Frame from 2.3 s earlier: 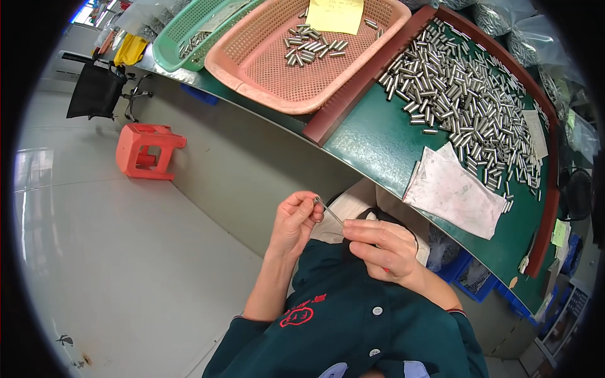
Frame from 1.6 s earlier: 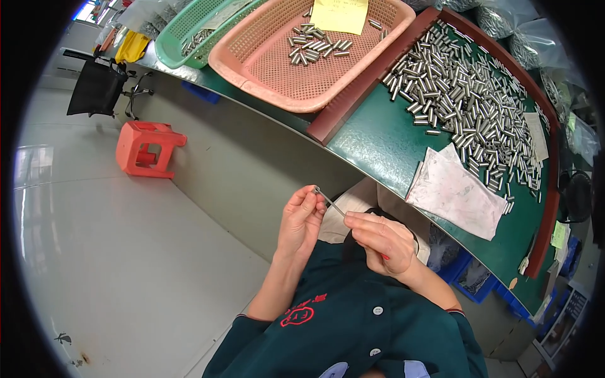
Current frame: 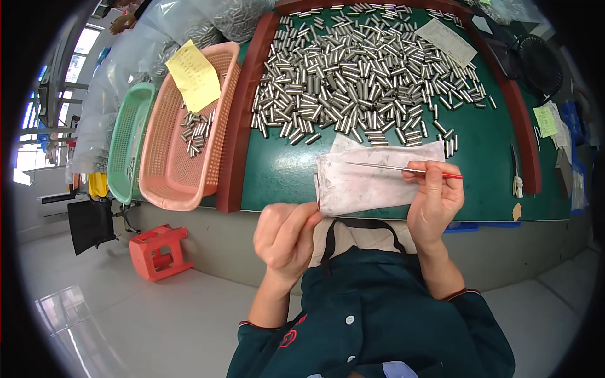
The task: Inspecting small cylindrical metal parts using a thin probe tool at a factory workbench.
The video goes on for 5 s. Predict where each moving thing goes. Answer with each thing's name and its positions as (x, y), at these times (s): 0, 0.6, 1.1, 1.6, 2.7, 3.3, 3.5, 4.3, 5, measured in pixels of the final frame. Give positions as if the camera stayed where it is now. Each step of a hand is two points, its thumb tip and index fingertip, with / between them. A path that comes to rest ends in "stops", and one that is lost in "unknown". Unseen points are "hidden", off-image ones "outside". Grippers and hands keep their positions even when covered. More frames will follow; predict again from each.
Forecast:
thin metal probe with red handle: (404, 169) (410, 163) (411, 157) (411, 156) (412, 158) (412, 159) (411, 159) (405, 165) (399, 171)
small steel cylinder: (319, 207) (263, 243) (265, 240) (267, 239) (273, 254) (275, 250) (276, 250) (287, 248) (248, 254)
left hand: (321, 205)/(317, 200) (248, 244)/(260, 239) (254, 240)/(262, 241) (256, 240)/(264, 239) (261, 252)/(272, 254) (264, 248)/(271, 251) (266, 249)/(272, 250) (289, 249)/(288, 244) (253, 252)/(244, 239)
right hand: (429, 168)/(426, 164) (441, 164)/(434, 158) stops

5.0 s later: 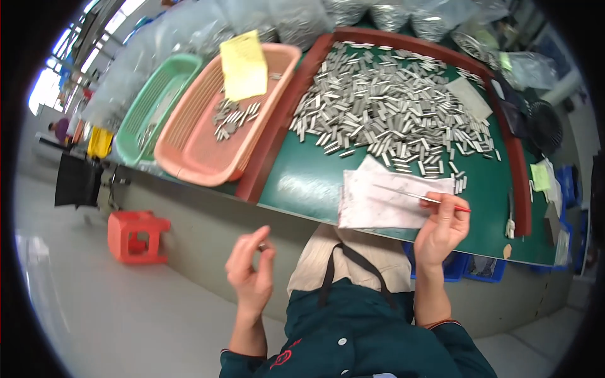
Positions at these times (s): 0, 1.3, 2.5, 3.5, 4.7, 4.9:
thin metal probe with red handle: (422, 198) (427, 211) (412, 210) (300, 259) (283, 263) (280, 266)
small steel cylinder: hidden (410, 172) (277, 232) (280, 243) (258, 247) (262, 250)
left hand: (266, 247)/(263, 230) (400, 171)/(404, 165) (267, 231)/(269, 225) (277, 250)/(273, 246) (250, 252)/(253, 248) (255, 256)/(257, 254)
right hand: (447, 200)/(443, 198) (434, 210)/(435, 207) (444, 217)/(439, 210) (302, 265)/(299, 259) (293, 272)/(285, 269) (286, 273)/(283, 271)

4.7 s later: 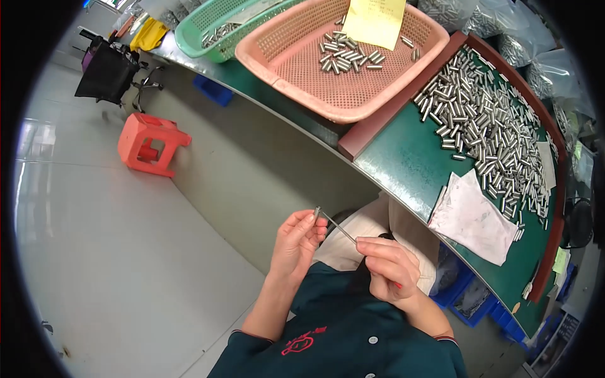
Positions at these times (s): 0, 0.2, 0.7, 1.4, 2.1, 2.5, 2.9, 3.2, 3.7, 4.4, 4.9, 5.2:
thin metal probe with red handle: (360, 247) (355, 249) (355, 249) (349, 255) (355, 270) (356, 280) (357, 275) (354, 271) (346, 267) (350, 271) (352, 272) (354, 265)
small steel cylinder: (317, 213) (319, 218) (320, 220) (315, 223) (314, 235) (317, 239) (321, 241) (319, 240) (309, 234) (311, 236) (303, 230) (316, 232)
left hand: (305, 215)/(309, 211) (308, 221)/(311, 220) (310, 223)/(313, 222) (307, 229)/(310, 225) (306, 240)/(308, 234) (308, 243)/(311, 238) (312, 243)/(315, 238) (311, 245)/(312, 238) (300, 238)/(303, 232) (302, 240)/(306, 234) (297, 235)/(296, 227) (311, 238)/(308, 230)
right hand: (364, 259)/(365, 256) (355, 258)/(359, 257) (355, 257)/(358, 257) (348, 261)/(351, 258) (353, 275)/(360, 273) (354, 285)/(362, 284) (357, 280)/(362, 278) (346, 280)/(358, 274) (345, 277)/(352, 269) (348, 282)/(355, 276) (357, 288)/(362, 277) (350, 275)/(358, 269)

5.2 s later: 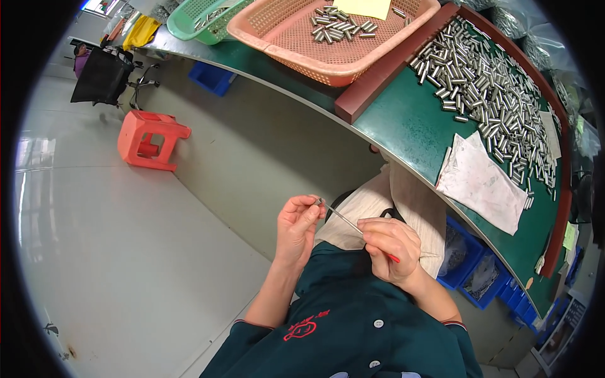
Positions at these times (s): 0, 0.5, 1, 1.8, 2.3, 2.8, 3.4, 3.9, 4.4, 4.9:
thin metal probe with red handle: (360, 232) (355, 226) (344, 238) (448, 226) (507, 191) (503, 194) (501, 197) (496, 202) stops
small steel cylinder: (319, 201) (316, 201) (307, 199) (289, 187) (295, 196) (233, 200) (313, 196) (340, 193) (347, 195) (351, 192)
left hand: (313, 208)/(310, 200) (311, 209)/(308, 200) (296, 200)/(298, 194) (278, 184)/(283, 182) (288, 197)/(290, 188) (227, 204)/(225, 197) (313, 203)/(312, 194) (338, 196)/(341, 189) (342, 197)/(348, 184) (343, 194)/(352, 180)
right hand: (357, 243)/(365, 235) (348, 235)/(359, 223) (341, 249)/(345, 245) (481, 259)/(477, 241) (533, 206)/(525, 192) (528, 214)/(521, 198) (526, 212)/(520, 200) (525, 219)/(520, 205) (523, 219)/(518, 204) (519, 219)/(515, 207)

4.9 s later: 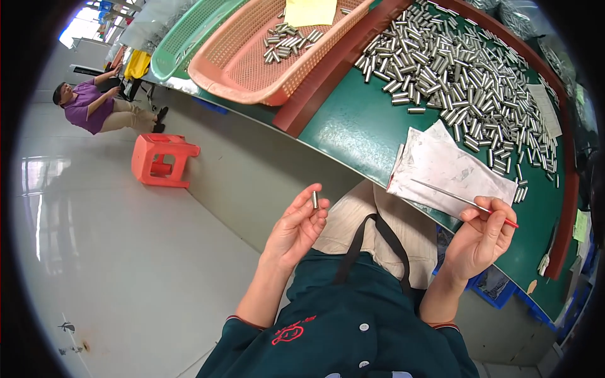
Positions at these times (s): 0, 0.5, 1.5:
thin metal probe with red handle: (465, 201) (464, 202) (502, 214)
left hand: (305, 202)/(316, 188) (295, 189)/(305, 192) (408, 190)/(414, 183)
right hand: (501, 216)/(495, 202) (497, 216)/(492, 202) (523, 237)/(522, 225)

